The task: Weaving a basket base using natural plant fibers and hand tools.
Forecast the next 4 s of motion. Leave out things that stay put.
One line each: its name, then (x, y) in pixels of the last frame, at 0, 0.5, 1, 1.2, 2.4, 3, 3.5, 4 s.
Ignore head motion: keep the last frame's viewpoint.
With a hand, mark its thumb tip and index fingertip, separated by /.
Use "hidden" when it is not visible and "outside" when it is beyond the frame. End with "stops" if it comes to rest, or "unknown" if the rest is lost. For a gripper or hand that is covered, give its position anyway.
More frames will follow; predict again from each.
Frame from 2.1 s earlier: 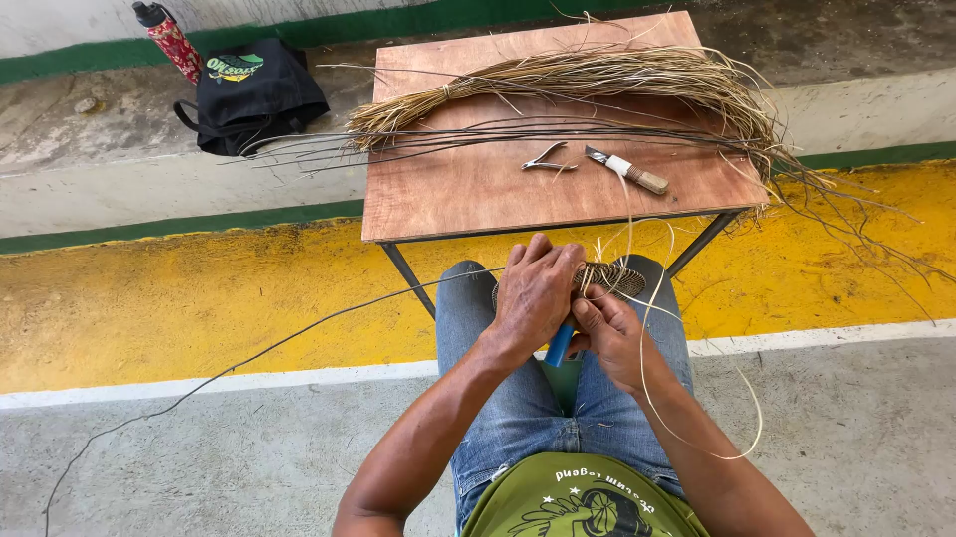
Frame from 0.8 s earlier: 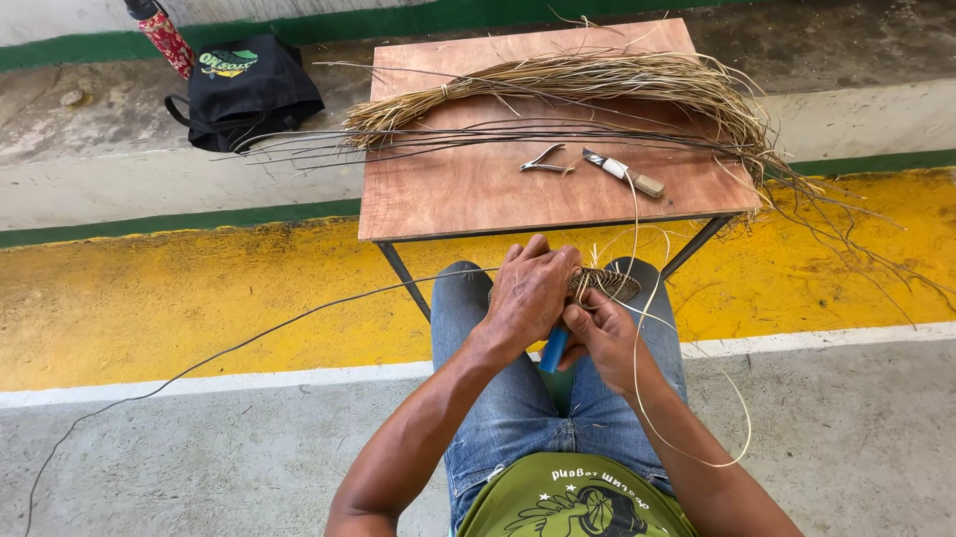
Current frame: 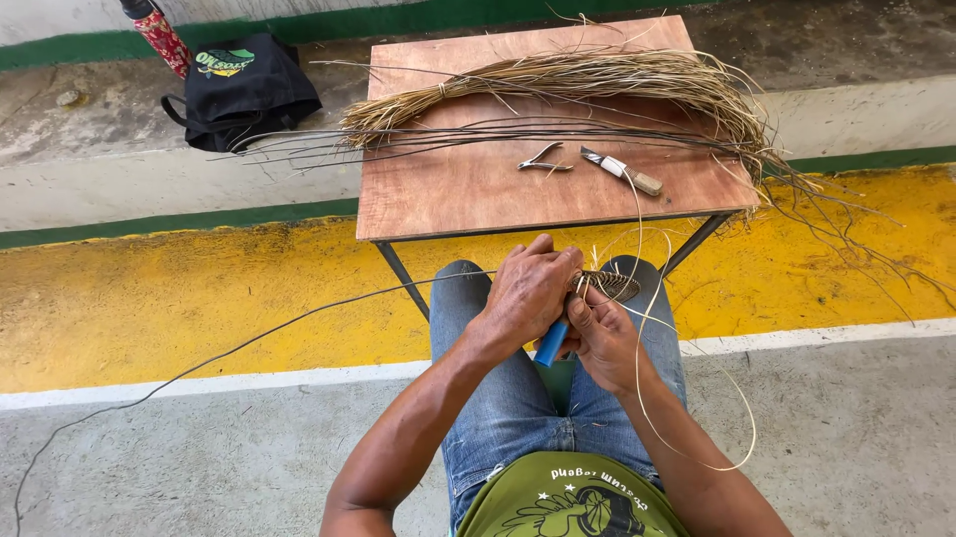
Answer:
blue-handled awl: (554, 339) (685, 350) (636, 182) (629, 169) (636, 238) (624, 251) (628, 248) (641, 288)
pale weaving fiber strand: (650, 413) (661, 332) (638, 323) (639, 324) (628, 323) (620, 330) (610, 337) (611, 303)
left hand: (574, 290)/(569, 274) (565, 275)/(571, 259) (566, 283)/(573, 270) (569, 280)/(572, 268) (571, 281)/(573, 267) (570, 284)/(576, 262) (573, 281)/(576, 263) (570, 271)/(574, 255)
right hand: (580, 301)/(557, 292) (666, 299)/(659, 295) (594, 197)/(595, 136) (582, 180)/(589, 157) (596, 244)/(601, 237) (585, 261)/(594, 247) (596, 253)/(591, 218) (612, 276)/(612, 260)

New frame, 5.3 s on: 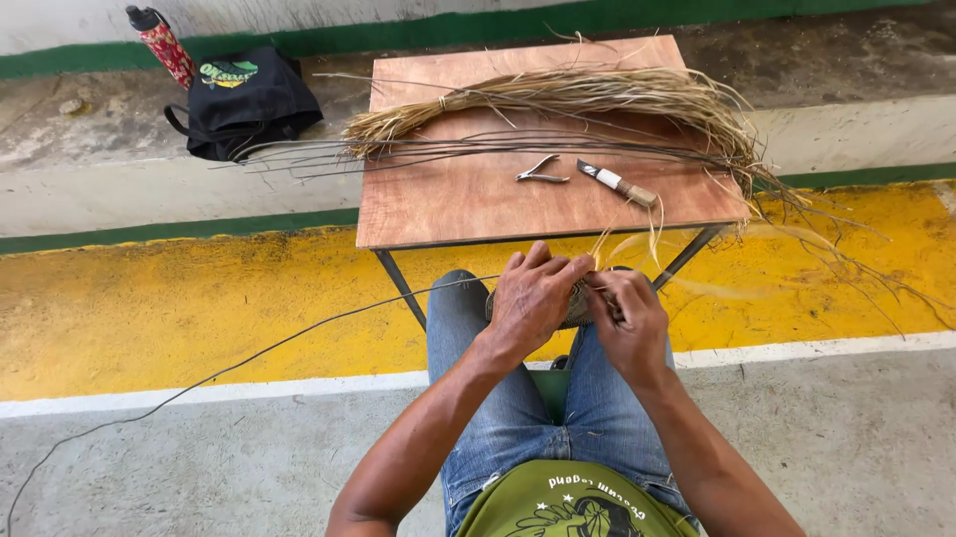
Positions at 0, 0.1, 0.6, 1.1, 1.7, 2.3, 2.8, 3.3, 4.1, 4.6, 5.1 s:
blue-handled awl: (614, 307) (613, 306) hidden hidden hidden hidden (653, 264) (640, 242) (565, 358) hidden hidden
pale weaving fiber strand: (654, 246) (656, 263) (625, 300) (641, 253) (620, 337) (710, 298) (612, 227) (616, 222) (588, 304) (560, 364) (567, 340)
left hand: (568, 288)/(589, 262) (570, 289)/(590, 263) (574, 280)/(585, 247) (566, 290)/(577, 253) (569, 276)/(575, 256) (568, 269)/(573, 250) (567, 283)/(586, 259) (562, 285)/(590, 256) (570, 274)/(586, 239) (573, 282)/(592, 256) (570, 276)/(585, 257)
right hand: (591, 290)/(598, 274) (590, 285)/(593, 273) (555, 373)/(557, 355) (570, 308)/(574, 296) (549, 379)/(552, 369) (552, 356)/(544, 346) (625, 246)/(631, 233) (599, 232)/(593, 222) (567, 352)/(562, 335) (535, 414)/(525, 398) (555, 410)/(543, 397)

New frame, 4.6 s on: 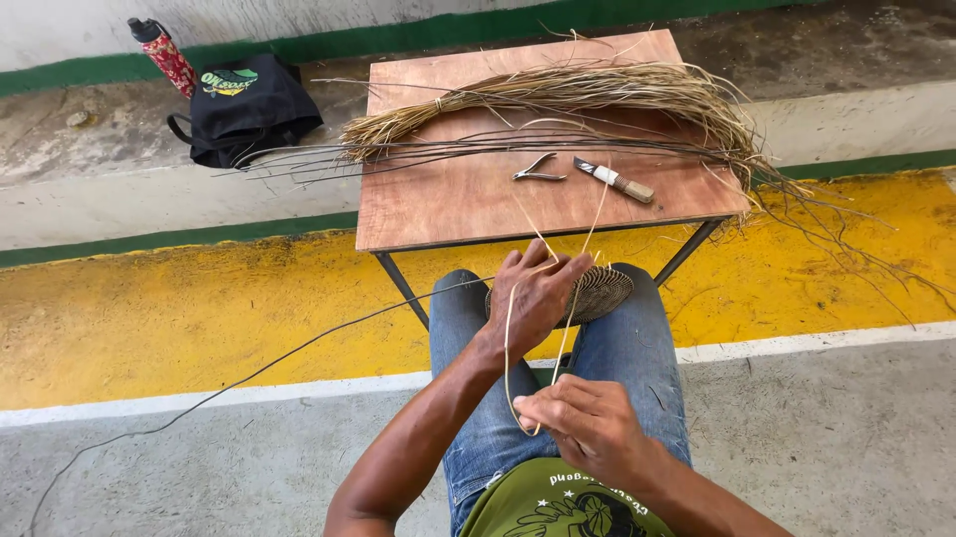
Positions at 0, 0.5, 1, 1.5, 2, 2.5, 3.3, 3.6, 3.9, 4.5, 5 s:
blue-handled awl: hidden hidden hidden (628, 248) (634, 279) (641, 314) (637, 291) (642, 271) (635, 246) (636, 246) (629, 254)
pale weaving fiber strand: (556, 365) (562, 341) (632, 353) (635, 223) (637, 209) (593, 245) (591, 300) (662, 240) (655, 239) (632, 189) (644, 199)
left hand: (570, 283)/(588, 257) (567, 277)/(582, 258) (570, 286)/(581, 255) (574, 268)/(582, 249) (580, 261)/(601, 234) (577, 259)/(598, 227) (587, 269)/(589, 213) (585, 259)/(578, 212) (583, 261)/(579, 252) stops
right hand: (532, 416)/(521, 400) (552, 411)/(539, 398) (575, 306)/(589, 289) (597, 237)/(597, 233) (614, 254)/(613, 241) (612, 291)/(610, 293) (597, 279)/(589, 263) (599, 267)/(593, 259) (602, 234)/(601, 223) (598, 243)/(594, 234) (593, 248)/(591, 240)

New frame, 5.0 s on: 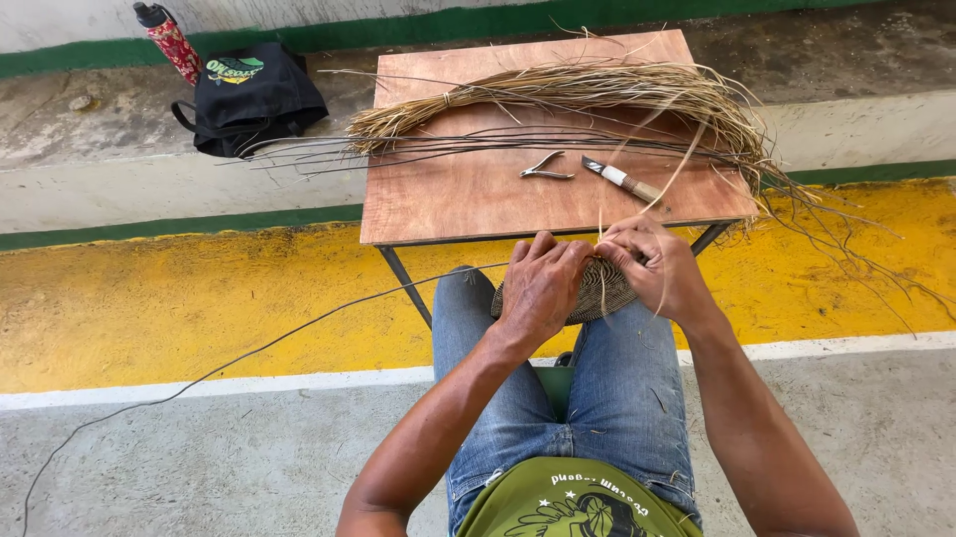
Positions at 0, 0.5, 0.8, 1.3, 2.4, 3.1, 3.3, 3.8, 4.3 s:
blue-handled awl: (639, 257) (681, 309) (723, 361) hidden (705, 209) (808, 324) (835, 355) (900, 429) hidden
pale weaving fiber strand: (657, 201) (634, 189) (648, 290) (687, 237) (644, 203) (630, 217) (629, 217) (785, 384) (600, 220)
left hand: (588, 266)/(589, 252) (590, 265)/(588, 254) (588, 257)/(580, 252) (589, 261)/(585, 253) (595, 270)/(592, 264) (593, 265)/(590, 256) (593, 267)/(588, 261) (590, 257)/(586, 248) (566, 266)/(564, 261)
right hand: (603, 249)/(601, 241) (615, 275)/(605, 267) (705, 330)/(703, 324) (618, 279)/(611, 273) (658, 182)/(660, 186) (605, 298)/(613, 273) (612, 285)/(606, 277) outside (660, 286)/(651, 268)

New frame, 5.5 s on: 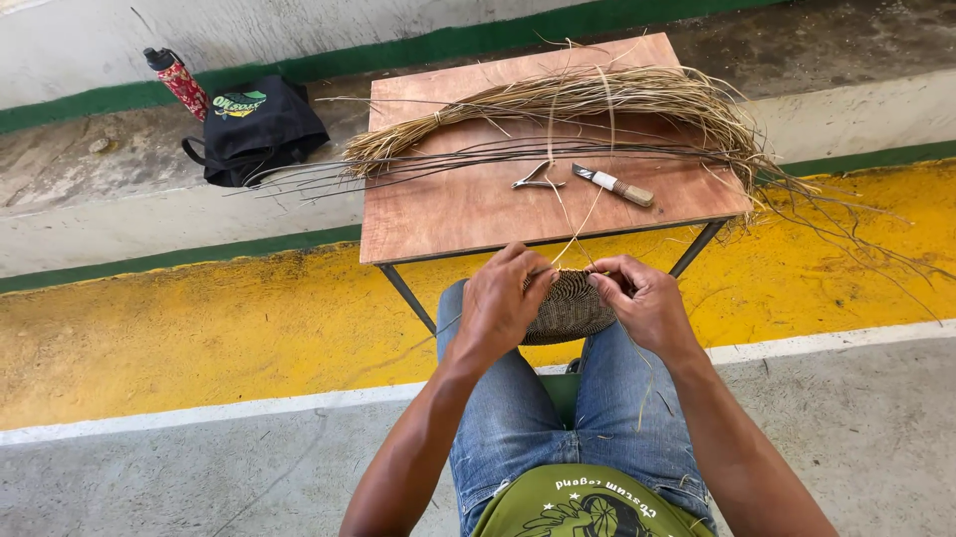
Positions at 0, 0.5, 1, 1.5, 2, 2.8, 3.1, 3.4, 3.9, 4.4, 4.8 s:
blue-handled awl: hidden hidden hidden hidden hidden (636, 309) hidden hidden hidden hidden (600, 292)
pale weaving fiber strand: (575, 236) (561, 231) (568, 233) (566, 245) (601, 249) (574, 281) (555, 236) (545, 239) (549, 243) (518, 257) (549, 272)
left hand: (555, 276)/(546, 273) (564, 294)/(557, 284) (547, 269)/(545, 257) (542, 279)/(539, 264) (540, 283)/(538, 275) (551, 289)/(546, 271) (558, 293)/(553, 282) (556, 286)/(552, 276) (560, 287)/(562, 271) (540, 290)/(538, 275) (555, 289)/(552, 278)
right hand: (593, 280)/(591, 271) (591, 278)/(590, 269) (574, 290)/(578, 268) (597, 230)/(591, 236) (656, 191)/(640, 187) (605, 289)/(613, 276) (585, 287)/(585, 273) (584, 287)/(584, 277) (583, 289)/(582, 280) (578, 290)/(580, 274) (573, 287)/(574, 276)

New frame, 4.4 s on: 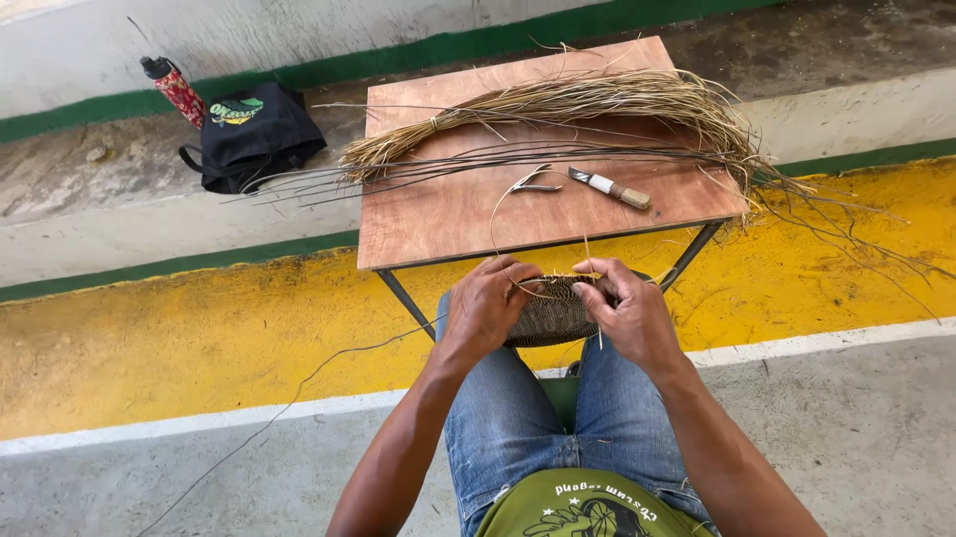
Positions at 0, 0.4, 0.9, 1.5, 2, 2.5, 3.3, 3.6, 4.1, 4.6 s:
blue-handled awl: hidden (597, 288) (600, 287) hidden hidden hidden (603, 282) (621, 333) hidden hidden
pale weaving fiber strand: (515, 254) (546, 268) (530, 239) (554, 289) (543, 287) (462, 319) (502, 265) (518, 249) (571, 274) (581, 278)
left hand: (538, 286)/(535, 271) (553, 285)/(549, 274) (558, 285)/(553, 271) (558, 291)/(553, 280) (570, 295)/(572, 279) (541, 252)/(530, 249) (567, 287)/(555, 282) (563, 283)/(563, 270) stops

